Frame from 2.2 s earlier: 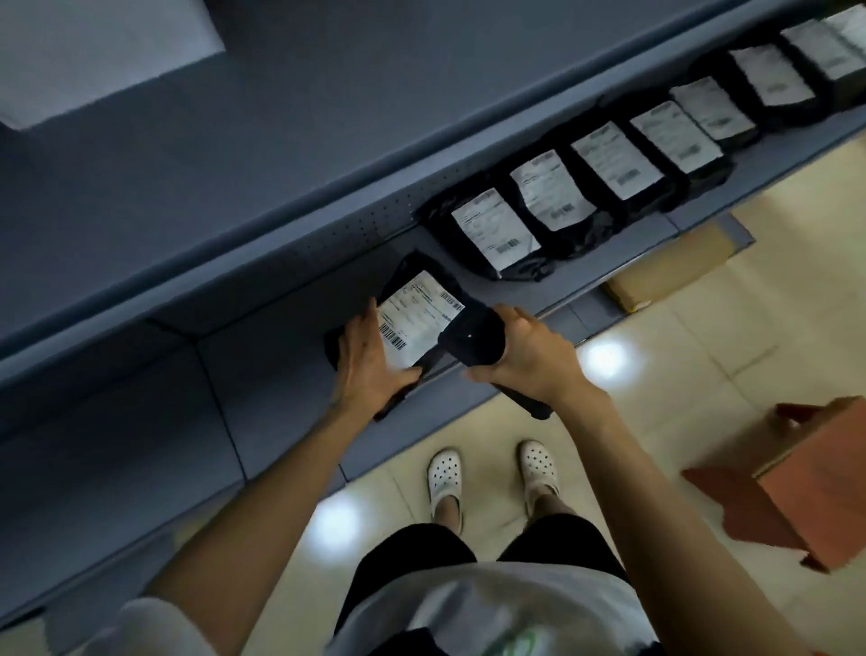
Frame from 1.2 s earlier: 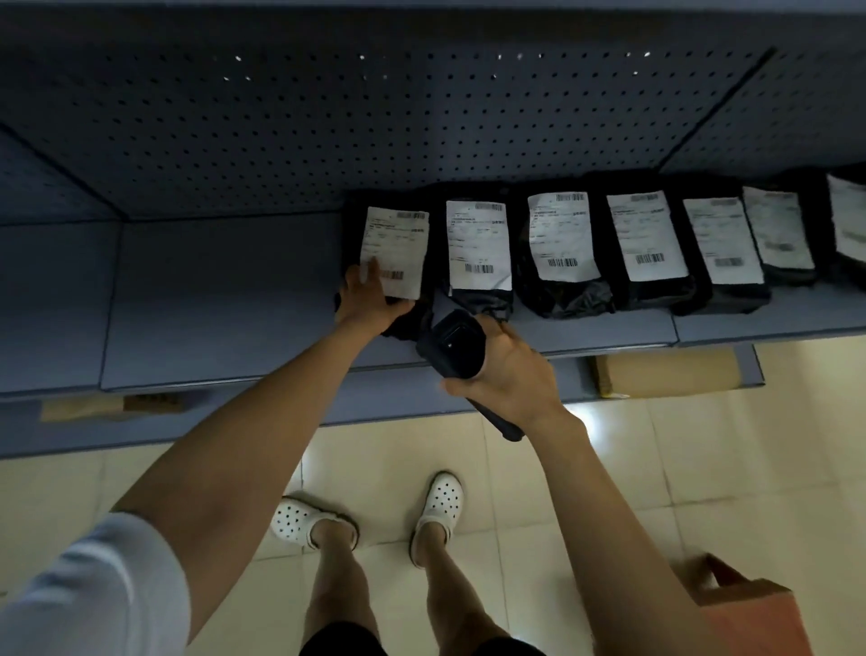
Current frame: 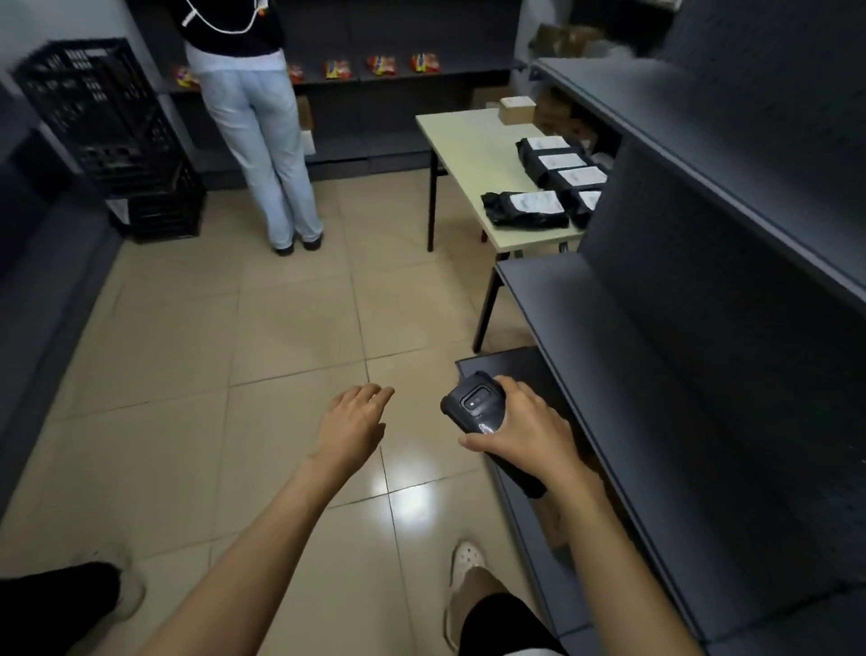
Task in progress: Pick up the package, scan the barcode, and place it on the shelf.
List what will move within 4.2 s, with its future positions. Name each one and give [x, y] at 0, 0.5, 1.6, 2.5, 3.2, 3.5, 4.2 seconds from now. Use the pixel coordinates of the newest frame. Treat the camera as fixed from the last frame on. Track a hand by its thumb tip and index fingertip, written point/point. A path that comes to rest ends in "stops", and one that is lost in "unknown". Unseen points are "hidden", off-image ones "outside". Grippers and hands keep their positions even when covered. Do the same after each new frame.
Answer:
black handheld barcode scanner: [490, 422] [422, 230] [456, 141] [532, 130] [524, 133] [522, 126] [514, 105]
black mailer bag with white label: [545, 147] [545, 147] [545, 147] [545, 147] [545, 143] [532, 141] [541, 109]
left hand: [371, 447]/[383, 407] [339, 278]/[351, 259] [432, 146]/[444, 142] [525, 144]/[536, 138] [527, 150]/[543, 138] [513, 142]/[532, 134] [513, 117]/[534, 91]
right hand: [456, 440]/[488, 382] [400, 241]/[421, 217] [440, 138]/[467, 136] [522, 124]/[550, 131] [517, 125]/[539, 137] [514, 118]/[535, 130] [506, 100]/[530, 105]

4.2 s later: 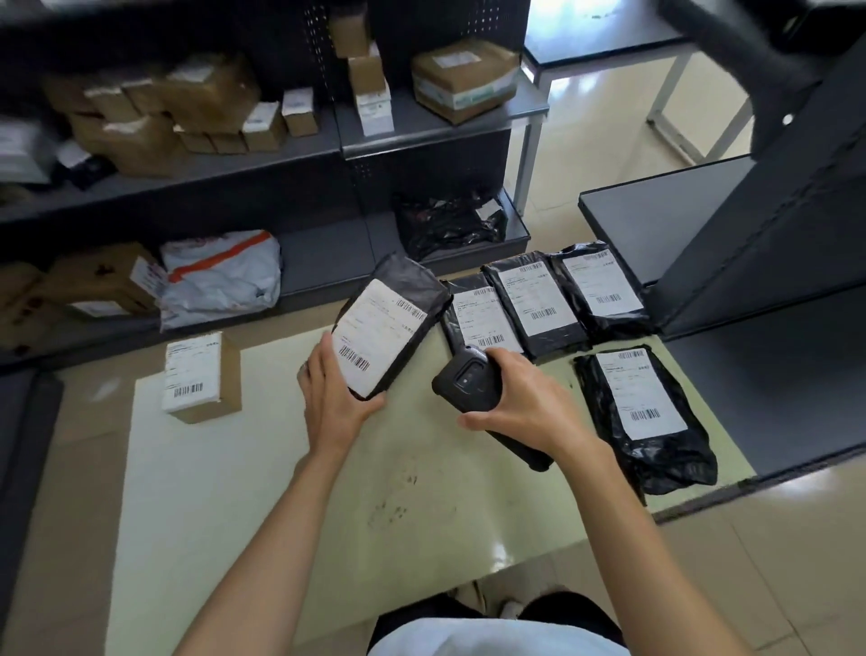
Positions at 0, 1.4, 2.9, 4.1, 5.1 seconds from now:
black handheld barcode scanner: [483, 398] [567, 506] outside outside outside
black mailer bag with white label: [383, 329] [498, 353] outside outside outside
left hand: [384, 397]/[326, 332] [444, 434]/[435, 330] outside outside outside
right hand: [460, 419]/[481, 357] [526, 537]/[573, 434] outside outside outside

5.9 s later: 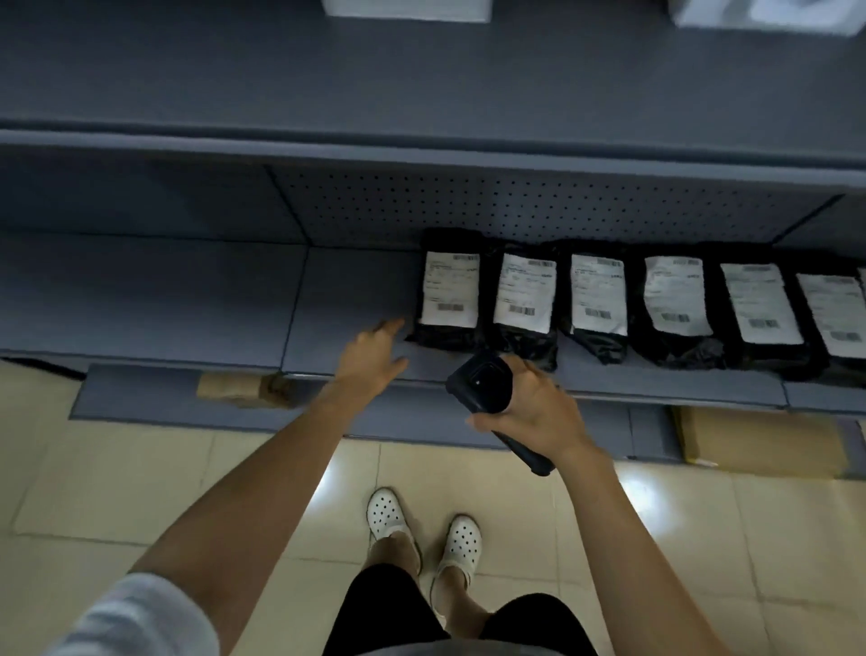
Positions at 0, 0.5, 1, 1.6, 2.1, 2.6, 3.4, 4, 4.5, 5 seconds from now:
black handheld barcode scanner: [494, 399] [187, 450] outside outside outside outside outside outside outside outside
left hand: [404, 358]/[400, 318] [113, 510]/[75, 469] outside outside outside outside outside outside outside outside
right hand: [465, 423]/[489, 368] [157, 510]/[170, 414] outside outside outside outside outside outside outside outside

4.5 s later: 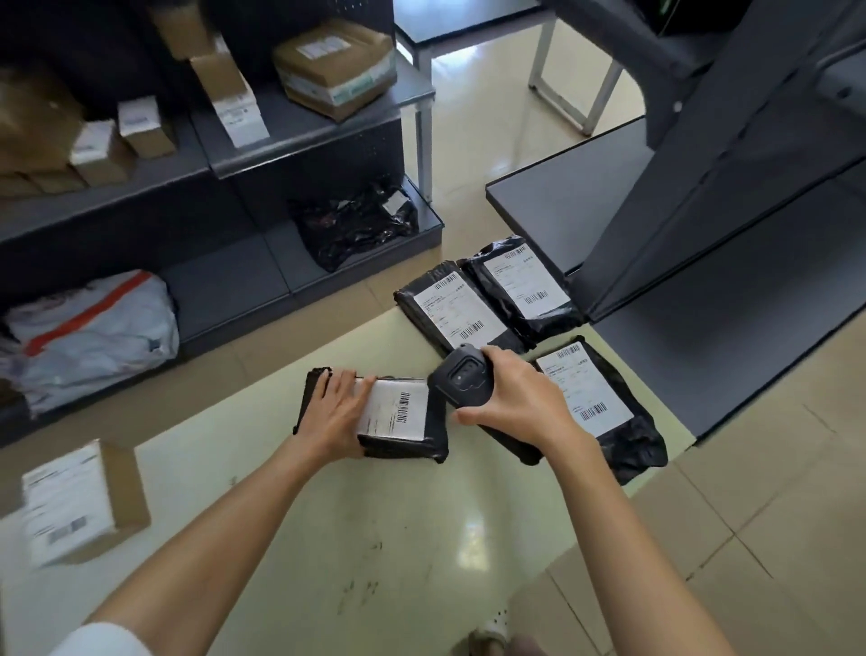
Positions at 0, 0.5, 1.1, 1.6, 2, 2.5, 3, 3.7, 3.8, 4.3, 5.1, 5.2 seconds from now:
black handheld barcode scanner: [476, 391] [505, 429] [487, 530] [453, 613] outside outside outside outside outside outside outside outside
black mailer bag with white label: [376, 411] [316, 353] [214, 380] [201, 402] [415, 418] outside outside outside outside outside outside outside
left hand: [371, 447]/[371, 370] [327, 420]/[268, 317] [230, 467]/[127, 326] [205, 489]/[123, 353] [392, 492]/[403, 366] [863, 651]/outside outside outside outside outside outside outside
right hand: [452, 412]/[475, 357] [467, 480]/[492, 372] [432, 612]/[476, 415] outside/[460, 511] outside/[641, 556] outside outside outside outside outside outside outside

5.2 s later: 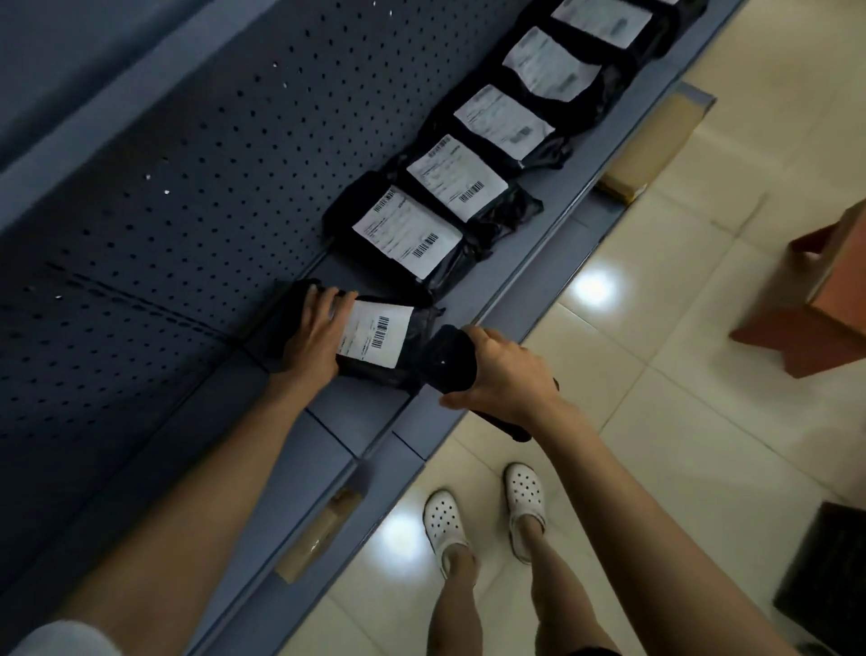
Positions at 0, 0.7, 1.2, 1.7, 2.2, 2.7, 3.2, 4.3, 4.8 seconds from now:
black handheld barcode scanner: [464, 372] [488, 343] [456, 369] outside outside hidden hidden outside outside
black mailer bag with white label: [360, 334] [359, 303] [363, 290] stops
left hand: [327, 360]/[349, 293] [406, 356]/[381, 301] [367, 399]/[346, 347] outside outside outside unknown
right hand: [440, 398]/[460, 333] [476, 371]/[478, 308] [448, 407]/[439, 332] outside outside unknown

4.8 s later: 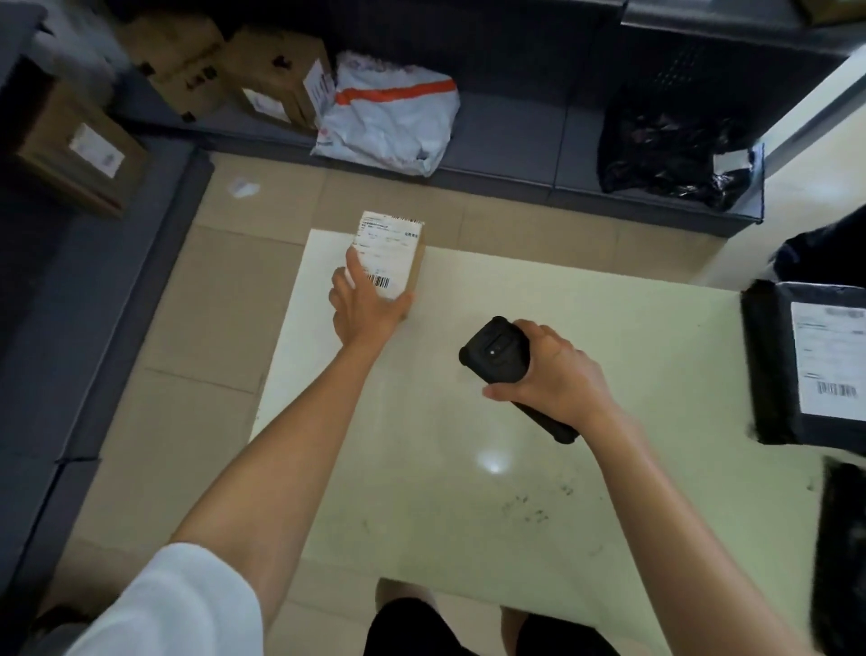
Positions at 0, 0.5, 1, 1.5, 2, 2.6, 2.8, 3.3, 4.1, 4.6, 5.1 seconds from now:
black handheld barcode scanner: [509, 367] [479, 430] [492, 463] [533, 517] [615, 612] outside outside hidden hidden hidden hidden
small cardboard box with white label: [387, 257] [407, 300] [459, 246] [505, 286] [588, 381] outside outside outside hidden hidden hidden
left hand: [411, 296]/[352, 252] [387, 357]/[368, 278] [415, 304]/[424, 175] [458, 343]/[488, 222] [519, 415]/[596, 336] outside outside outside unknown
right hand: [482, 388]/[510, 332] [441, 449]/[490, 388] [423, 476]/[528, 387] [462, 534]/[582, 444] [551, 613]/[667, 551] outside outside unknown

